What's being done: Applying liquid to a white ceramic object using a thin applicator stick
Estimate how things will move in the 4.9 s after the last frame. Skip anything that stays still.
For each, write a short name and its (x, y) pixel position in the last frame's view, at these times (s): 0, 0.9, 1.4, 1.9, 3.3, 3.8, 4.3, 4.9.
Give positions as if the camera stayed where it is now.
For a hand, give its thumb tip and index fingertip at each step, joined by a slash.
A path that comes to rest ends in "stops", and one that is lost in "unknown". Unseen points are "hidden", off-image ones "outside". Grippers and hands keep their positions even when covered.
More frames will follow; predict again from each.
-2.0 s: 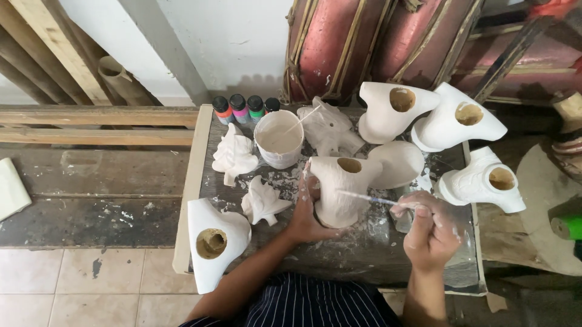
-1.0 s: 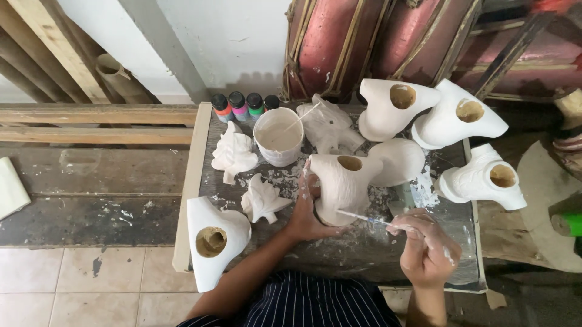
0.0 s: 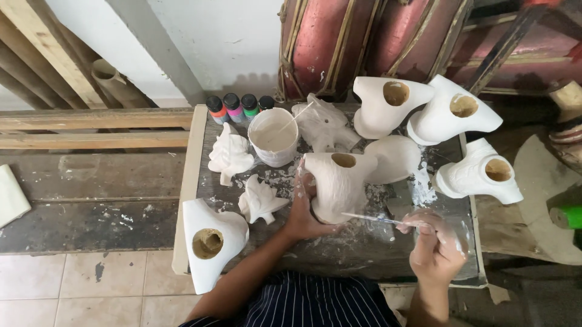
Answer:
thin applicator brush: (378, 219) (386, 220) (399, 204) (289, 121) (361, 180) (355, 182) (354, 187) (345, 211)
right hand: (422, 222)/(411, 220) (431, 229)/(422, 223) (460, 216)/(449, 213) (297, 102)/(294, 109) (408, 188)/(394, 179) (399, 194)/(384, 186) (395, 197)/(380, 189) (377, 209)/(362, 212)

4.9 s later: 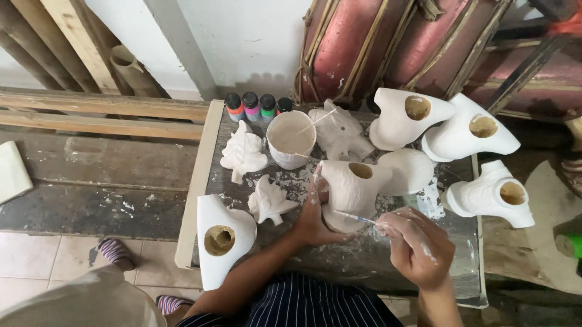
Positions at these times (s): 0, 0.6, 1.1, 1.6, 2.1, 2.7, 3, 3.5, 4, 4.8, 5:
thin applicator brush: (364, 220) (374, 188) (378, 187) (375, 197) (367, 202) (366, 207) (381, 199) (394, 174) (390, 170) (400, 179) (392, 169)
right hand: (396, 220)/(381, 222) (415, 208)/(399, 200) (423, 198)/(402, 193) (412, 200)/(398, 197) (399, 209)/(388, 206) (399, 211)/(388, 210) (428, 204)/(409, 201) (451, 179)/(430, 180) (446, 165)/(426, 173) (455, 165)/(435, 176) (446, 161)/(426, 170)

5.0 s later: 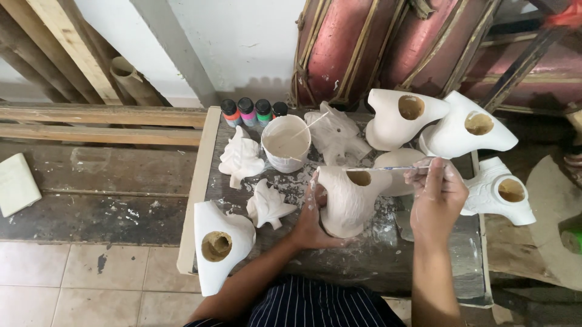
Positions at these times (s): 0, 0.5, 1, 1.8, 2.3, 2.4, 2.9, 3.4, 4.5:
thin applicator brush: (387, 169) (393, 175) (383, 165) (380, 178) (373, 181) (374, 178) (376, 167) (366, 189) (365, 174)
right hand: (440, 159)/(421, 169) (440, 159)/(423, 169) (434, 155)/(417, 164) (431, 164)/(413, 171) (423, 172)/(405, 176) (422, 170)/(405, 176) (427, 162)/(410, 171) (407, 186)/(393, 192) (406, 175)/(388, 180)

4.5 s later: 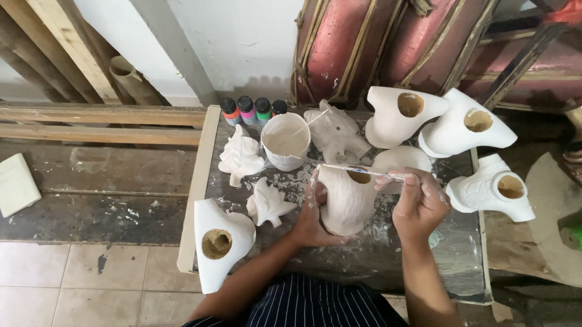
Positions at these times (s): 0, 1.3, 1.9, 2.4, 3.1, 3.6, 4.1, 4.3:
thin applicator brush: (364, 172) (271, 133) (381, 153) (401, 196) (393, 199) (392, 201) (392, 192) (384, 207)
white ceramic torso figure: (349, 198) (343, 197) (345, 190) stops
left hand: (351, 240)/(313, 166) (350, 238)/(322, 166) (347, 231)/(307, 167) (340, 232)/(304, 170) (340, 230)/(307, 169) (341, 231)/(322, 172) (347, 230)/(325, 172) (342, 231)/(320, 170)
right hand: (404, 173)/(386, 178) (275, 137)/(280, 139) (437, 151)/(420, 148) (454, 200)/(440, 203) (443, 196)/(428, 199) (442, 195)/(426, 199) (441, 187)/(426, 191) (431, 194)/(417, 201)

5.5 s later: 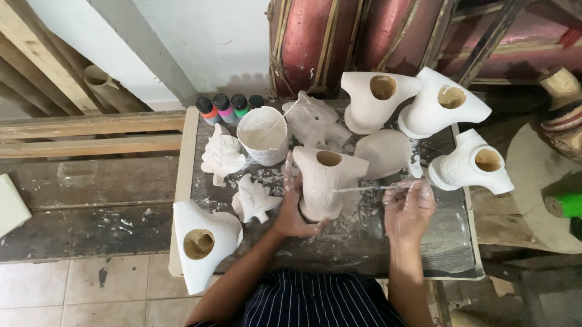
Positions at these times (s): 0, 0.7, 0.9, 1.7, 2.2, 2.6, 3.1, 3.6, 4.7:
thin applicator brush: (373, 188) (380, 168) (377, 184) (378, 177) (379, 177) (380, 173) (378, 176) (374, 171) (362, 208)
left hand: (326, 218)/(284, 162) (329, 222)/(299, 163) (328, 222)/(293, 164) (329, 222)/(292, 162) (326, 223)/(298, 164) (327, 222)/(289, 165) (330, 224)/(292, 163) (331, 227)/(290, 166) (330, 222)/(297, 164)
right hand: (424, 182)/(404, 185) (434, 166)/(417, 170) (430, 172)/(413, 178) (431, 166)/(412, 173) (432, 164)/(412, 171) (435, 166)/(415, 173) (433, 166)/(411, 173) (432, 166)/(414, 173) (416, 206)/(396, 209)

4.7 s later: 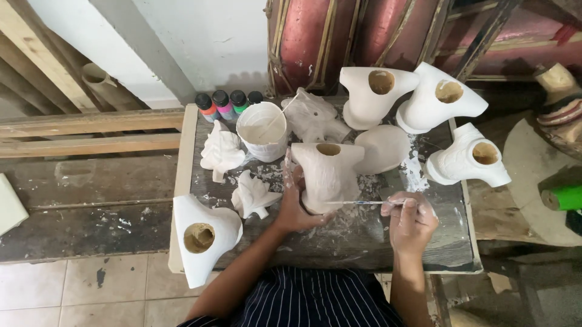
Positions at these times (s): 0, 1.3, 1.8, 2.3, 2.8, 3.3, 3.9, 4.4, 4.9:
thin applicator brush: (362, 203) (368, 203) (370, 194) (375, 185) (373, 187) (375, 174) (344, 120) (305, 117) (264, 114)
left hand: (330, 217)/(296, 159) (332, 215)/(289, 157) (330, 214)/(291, 158) (330, 214)/(288, 158) (329, 216)/(282, 160) (328, 213)/(283, 158) (328, 216)/(285, 156) stops
right hand: (415, 200)/(395, 202) (417, 200)/(400, 202) (421, 193)/(404, 197) (424, 183)/(407, 186) (418, 175)/(404, 182) (426, 173)/(409, 176) (399, 119)/(386, 120) (249, 123)/(253, 129) (285, 103)/(277, 105)

